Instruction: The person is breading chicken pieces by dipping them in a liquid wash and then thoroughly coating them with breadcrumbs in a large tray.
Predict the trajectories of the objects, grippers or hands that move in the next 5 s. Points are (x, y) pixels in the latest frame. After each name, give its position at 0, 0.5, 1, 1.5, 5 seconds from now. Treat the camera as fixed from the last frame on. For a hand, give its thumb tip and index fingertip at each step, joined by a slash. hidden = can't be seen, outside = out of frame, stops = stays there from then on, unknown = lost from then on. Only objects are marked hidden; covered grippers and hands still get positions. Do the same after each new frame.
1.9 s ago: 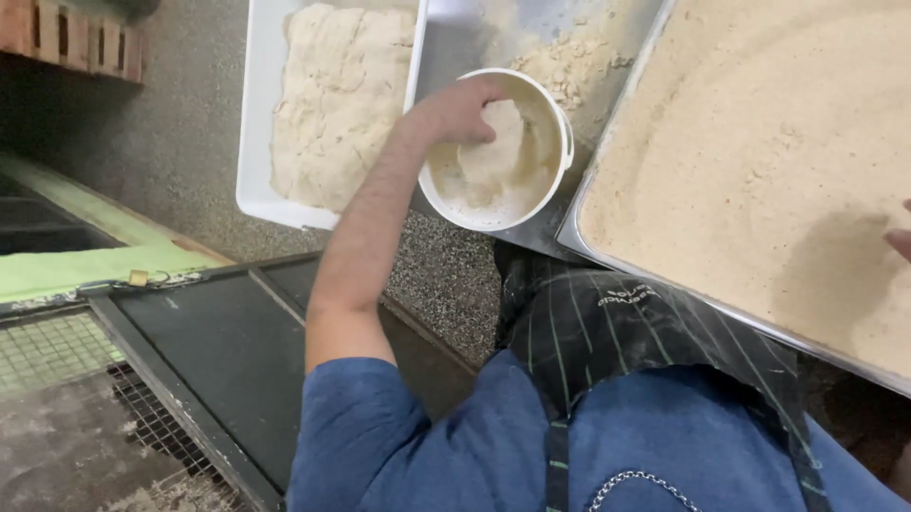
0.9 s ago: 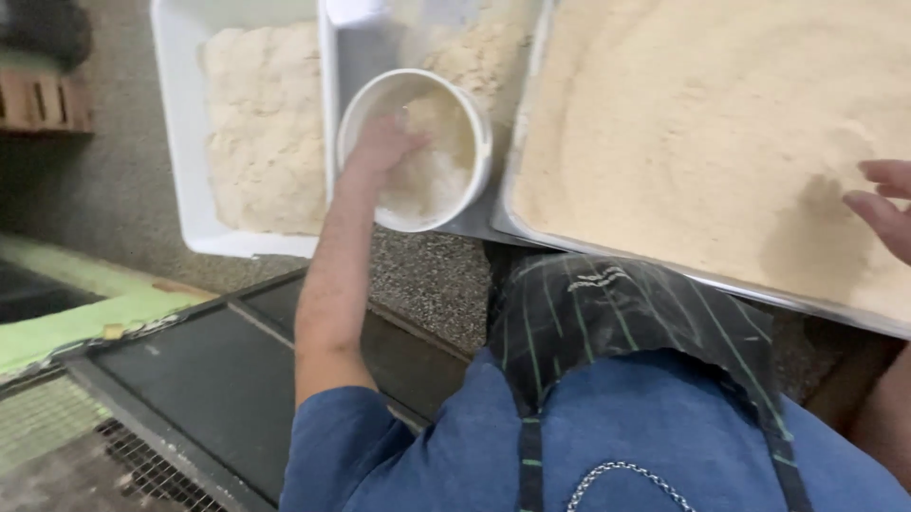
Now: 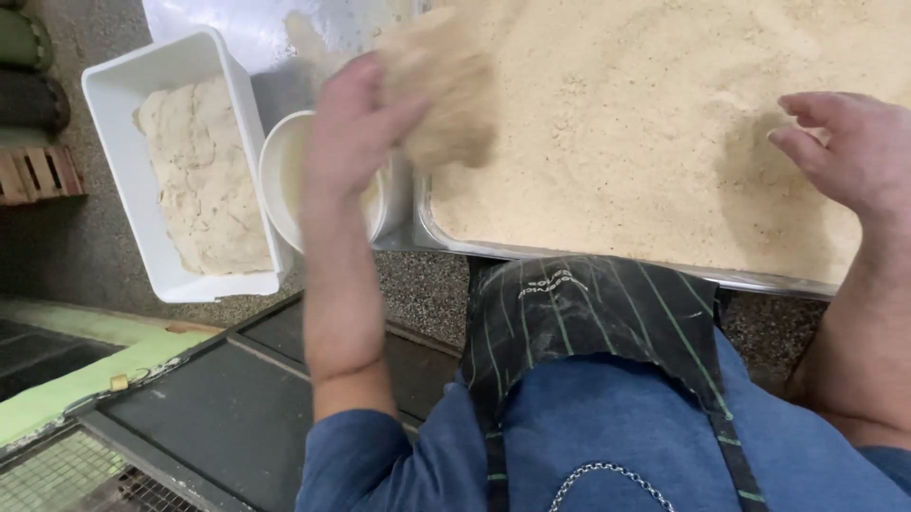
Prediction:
flat chicken fillet: (438, 88) (526, 75) hidden hidden hidden
left hand: (429, 89)/(420, 68) (450, 122)/(440, 89) (342, 187)/(304, 144) (439, 194)/(397, 155) (424, 190)/(384, 160)
right hand: (773, 128)/(788, 97) outside (549, 6)/outside (439, 59)/outside unknown

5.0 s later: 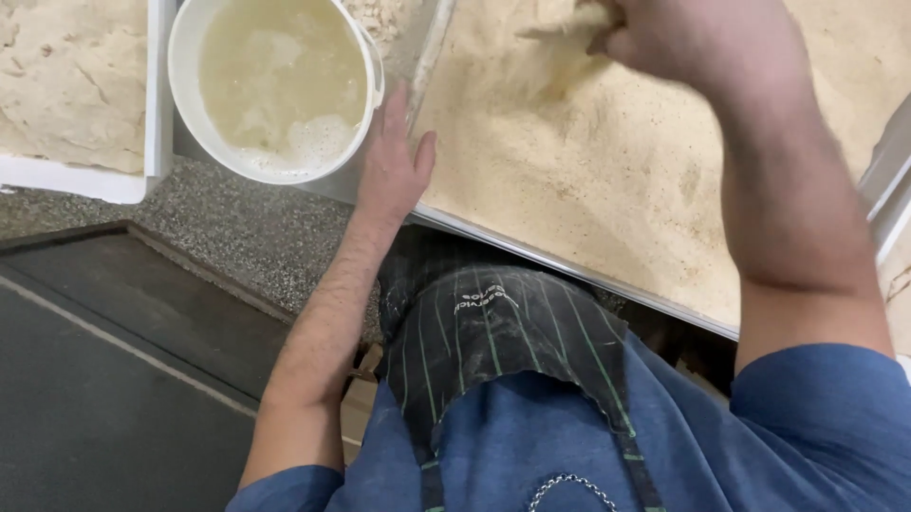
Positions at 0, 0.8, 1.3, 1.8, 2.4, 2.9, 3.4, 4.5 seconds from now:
flat chicken fillet: hidden (559, 136) (541, 149) (548, 161) stops
left hand: (432, 133)/(401, 79) (427, 132)/(399, 80) (424, 129)/(399, 82) (420, 135)/(399, 87) (426, 132)/(407, 88) (425, 140)/(409, 99) (420, 128)/(403, 85) (419, 130)/(403, 85)

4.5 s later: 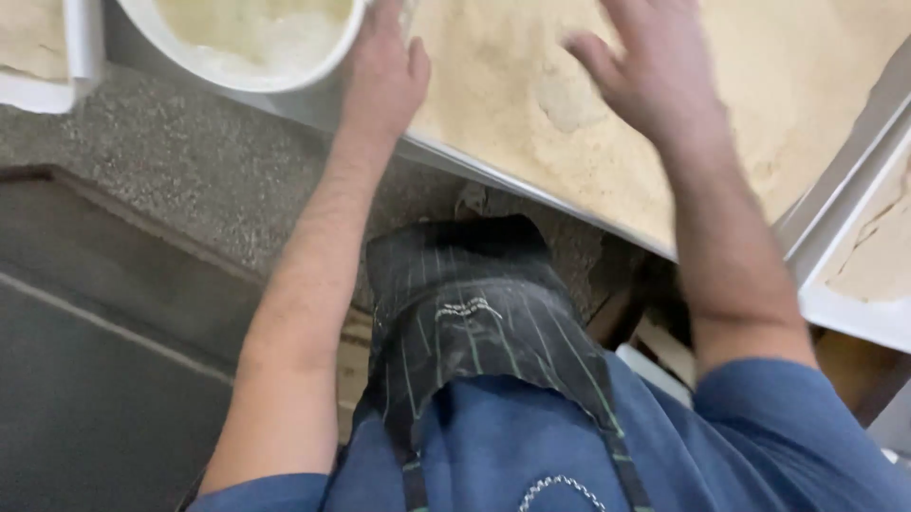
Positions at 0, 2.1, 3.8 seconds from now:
flat chicken fillet: (574, 88) outside hidden
left hand: (413, 37)/outside (370, 20)/(339, 22) (373, 47)/(357, 83)
right hand: (571, 52)/outside outside (846, 187)/(875, 141)

